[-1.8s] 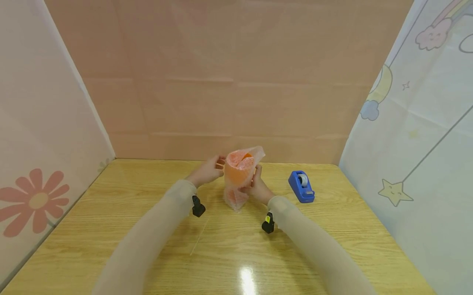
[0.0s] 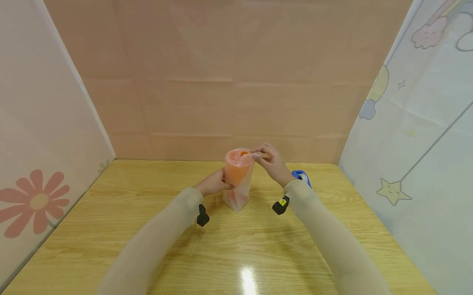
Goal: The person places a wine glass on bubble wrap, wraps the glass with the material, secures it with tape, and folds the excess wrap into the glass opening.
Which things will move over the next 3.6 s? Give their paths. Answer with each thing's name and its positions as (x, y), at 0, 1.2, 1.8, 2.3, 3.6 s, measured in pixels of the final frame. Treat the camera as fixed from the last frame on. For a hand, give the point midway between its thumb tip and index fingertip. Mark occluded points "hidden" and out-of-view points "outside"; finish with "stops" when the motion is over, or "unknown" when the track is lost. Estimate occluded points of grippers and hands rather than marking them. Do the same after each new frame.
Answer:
right hand: (255, 154) (246, 167) (246, 173) (248, 153) unknown

